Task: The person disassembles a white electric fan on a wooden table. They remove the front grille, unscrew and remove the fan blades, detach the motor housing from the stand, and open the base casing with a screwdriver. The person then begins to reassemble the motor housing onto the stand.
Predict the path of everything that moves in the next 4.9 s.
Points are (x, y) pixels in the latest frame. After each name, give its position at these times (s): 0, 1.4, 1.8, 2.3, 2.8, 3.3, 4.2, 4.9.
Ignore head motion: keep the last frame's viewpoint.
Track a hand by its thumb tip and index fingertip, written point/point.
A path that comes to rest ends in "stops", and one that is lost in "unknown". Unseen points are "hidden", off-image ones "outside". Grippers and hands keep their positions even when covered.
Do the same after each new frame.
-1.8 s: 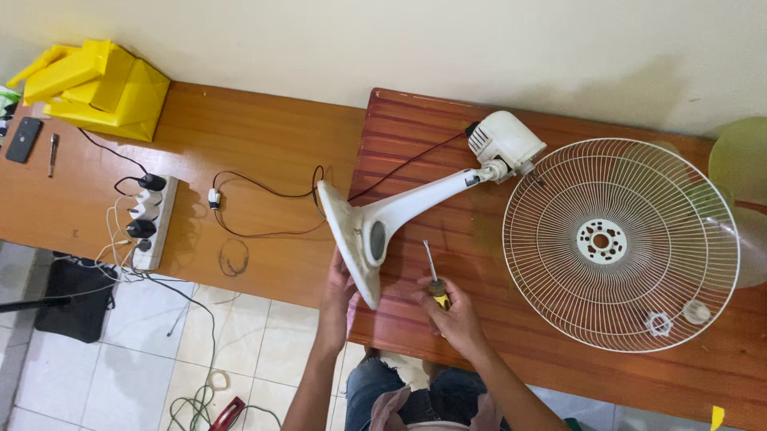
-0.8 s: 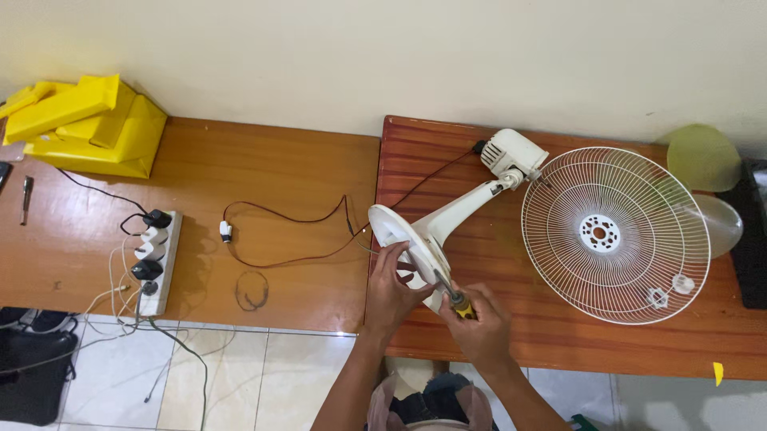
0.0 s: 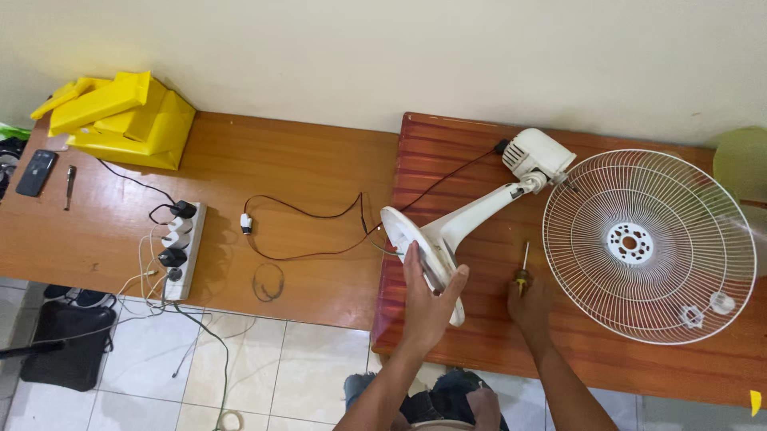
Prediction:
white fan stand with motor housing: (477, 213) (488, 234) (506, 236) (524, 227) (538, 212) (539, 229) (589, 219) (652, 239)
round white fan base: (419, 261) (385, 316) (390, 310) (392, 280) (396, 272) (398, 272) (348, 270) (315, 270)
yellow-handled screwdriver: (523, 273) (509, 301) stops
left hand: (461, 274)/(412, 247) (363, 265)/(360, 253) (369, 258)/(367, 248) (430, 341)/(416, 310) (423, 331)/(416, 305) (394, 289)/(397, 285) (327, 282)/(330, 283) (309, 304)/(308, 307)
right hand: (513, 282)/(520, 273) (502, 219)/(513, 200) (526, 222)/(537, 203) (545, 207)/(564, 199) (559, 192)/(573, 179) (565, 209)/(580, 202) (622, 202)/(636, 192) (720, 227)/(720, 218)

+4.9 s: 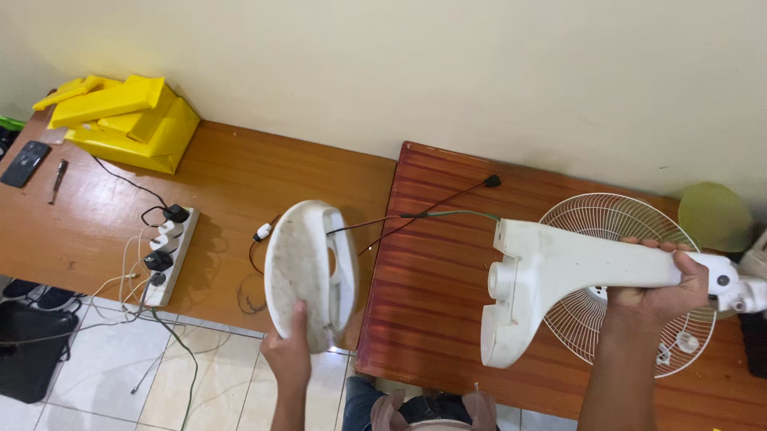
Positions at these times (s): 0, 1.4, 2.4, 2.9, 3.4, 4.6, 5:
white fan stand with motor housing: (623, 266) (616, 278) (580, 277) (601, 288) (615, 319) (456, 284) (445, 266)
round white fan base: (310, 275) (410, 307) (322, 287) (293, 280) (280, 284) (303, 277) (303, 277)
left hand: (301, 308)/(299, 312) (416, 396)/(423, 374) (321, 344)/(317, 347) (270, 290)/(271, 285) (251, 301)/(256, 296) (459, 316)/(449, 296) (435, 277)/(455, 302)
right hand: (680, 258)/(681, 250) (668, 266)/(655, 269) (623, 256)/(613, 259) (650, 275)/(640, 277) (677, 308)/(664, 305) (462, 241)/(460, 242) (439, 230)/(434, 242)

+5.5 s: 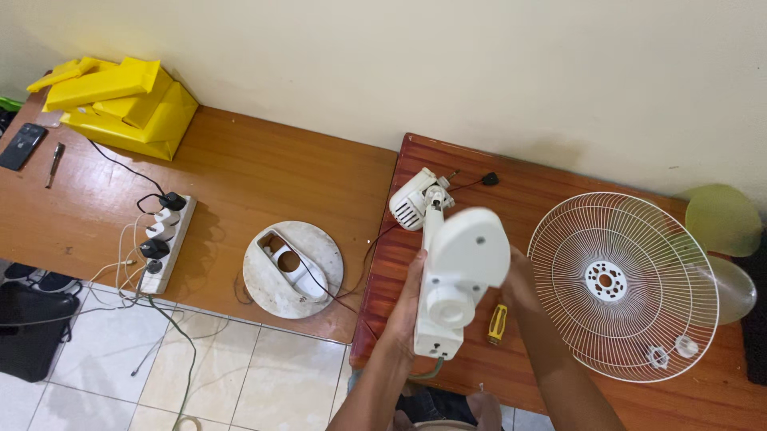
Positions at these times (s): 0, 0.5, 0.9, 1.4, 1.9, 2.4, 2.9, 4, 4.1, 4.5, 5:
white fan stand with motor housing: (446, 257) (474, 238) (481, 231) (497, 235) (533, 208) (534, 190) (532, 181) (521, 192) (525, 191) (517, 208) (522, 210)
small metal screw: hidden hidden hidden (554, 251) (547, 226) (548, 193) (558, 217) hidden hidden (557, 230) (560, 234)
left hand: (420, 255)/(456, 261) (451, 225)/(491, 229) (456, 223)/(493, 221) (467, 238)/(480, 243) (540, 235)/(547, 219) (548, 200)/(545, 193) (532, 176)/(543, 171) (534, 226)/(522, 183) (534, 232)/(526, 188) (534, 265)/(511, 202) (543, 270)/(519, 211)
right hand: (489, 254)/(488, 250) (492, 256)/(491, 249) (490, 259)/(489, 255) (543, 257)/(558, 254) (540, 233)/(559, 227) (548, 206)/(552, 194) (561, 224)/(563, 212) (494, 249)/(492, 245) (520, 243)/(519, 237) (565, 240)/(563, 228) (568, 244)/(564, 232)

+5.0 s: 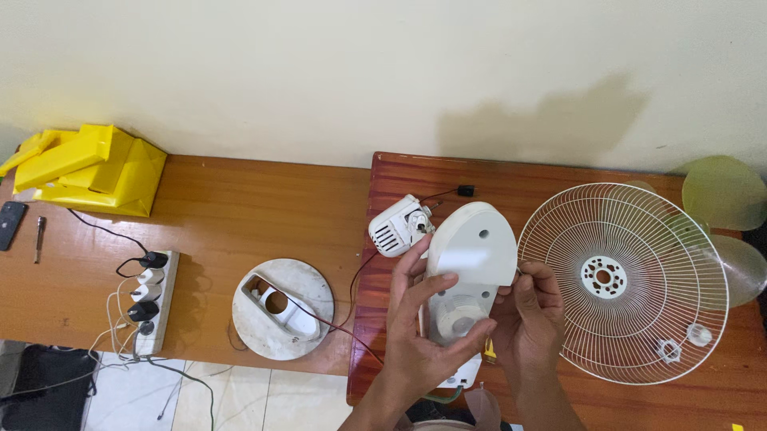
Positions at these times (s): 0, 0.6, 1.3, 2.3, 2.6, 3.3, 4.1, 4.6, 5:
white fan stand with motor housing: (460, 266) (451, 253) (449, 249) (451, 283) (451, 292) (467, 341) (391, 295) (359, 248) (351, 240)
yellow-handled screwdriver: (490, 348) (490, 348) (490, 348) (635, 349) (613, 369) outside (468, 389) (437, 319) (442, 303)
left hand: (493, 329)/(452, 272) (480, 304)/(440, 246) (479, 296)/(433, 236) (498, 285)/(463, 215) (503, 303)/(474, 232) (519, 364)/(452, 299) (431, 328)/(383, 318) (414, 278)/(367, 266) (411, 267)/(372, 238)
right hand: (527, 283)/(523, 269) (492, 256)/(490, 246) (483, 310)/(499, 288) (638, 382)/outside (593, 373)/(744, 358) outside (481, 424)/(484, 383) (446, 340)/(445, 314) (448, 320)/(447, 297)

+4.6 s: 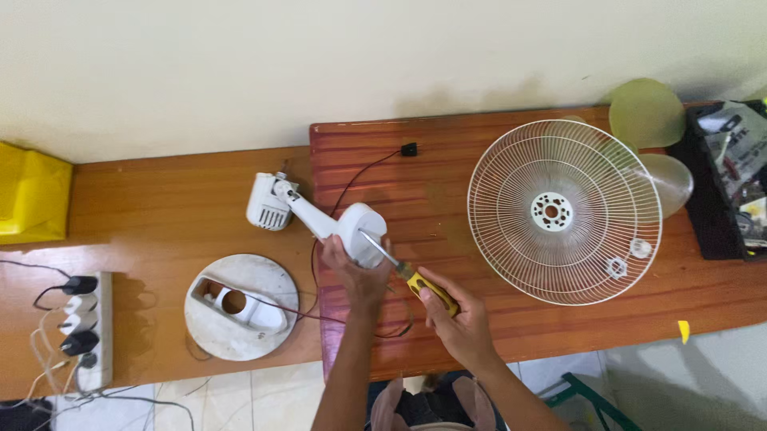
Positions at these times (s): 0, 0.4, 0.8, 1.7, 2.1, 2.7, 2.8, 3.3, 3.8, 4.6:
white fan stand with motor housing: (324, 224) (314, 219) (356, 225) (435, 273) (413, 280) (431, 244) (435, 243) (472, 233) (478, 221) (477, 222)
yellow-handled screwdriver: (412, 278) (414, 264) (451, 264) (527, 265) (530, 255) (547, 244) (546, 245) (552, 275) (554, 267) (559, 262)
left hand: (384, 245)/(334, 239) (379, 234)/(336, 212) (420, 232)/(392, 206) (516, 285)/(510, 261) (402, 266)/(372, 268) (439, 242)/(405, 235) (509, 259)/(490, 220) (553, 240)/(551, 217) (571, 251)/(541, 204) (575, 258)/(545, 212)
right hand: (423, 295)/(419, 272) (422, 276)/(419, 256) (476, 276)/(465, 258) (533, 280)/(534, 268) (517, 265)/(526, 254) (532, 253)/(545, 246) (536, 255)/(544, 246) (579, 283)/(564, 256) (599, 271)/(576, 258) (603, 258)/(577, 257)

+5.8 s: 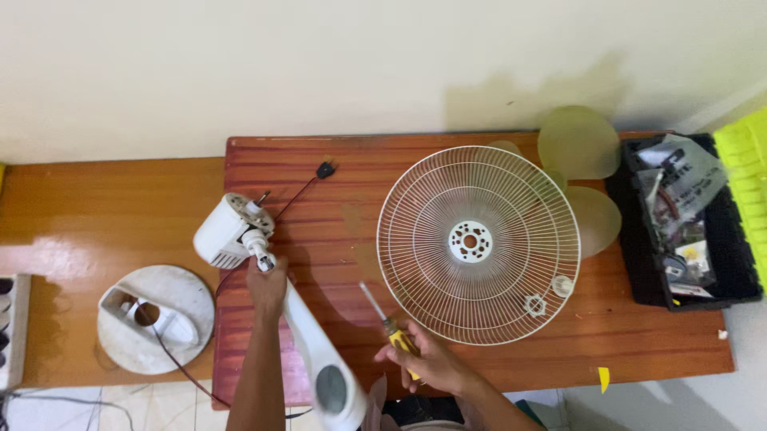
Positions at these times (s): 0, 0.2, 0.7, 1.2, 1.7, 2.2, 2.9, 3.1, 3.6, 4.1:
white fan stand with motor housing: (295, 314) (280, 326) (275, 350) (277, 354) (231, 364) (256, 359) stops
yellow-handled screwdriver: (393, 332) (400, 323) (411, 288) (406, 289) (396, 295) (416, 295) (412, 312) (410, 313) (402, 304) (388, 301)
left hand: (284, 259)/(274, 248) (284, 278)/(280, 262) (310, 323)/(317, 302) (315, 346)/(323, 329) (312, 341)/(309, 289) (361, 329)/(338, 266) (368, 324)/(338, 266) (367, 324)/(338, 266) (380, 329)/(355, 259) (368, 321)/(338, 253)
right hand: (394, 347)/(392, 331) (395, 338)/(393, 330) (399, 294)/(397, 290) (386, 301)/(393, 292) (374, 309)/(384, 301) (409, 320)/(414, 292) (414, 323)/(420, 306) (408, 324)/(414, 308) (396, 309)/(406, 304) (383, 317)/(382, 279)

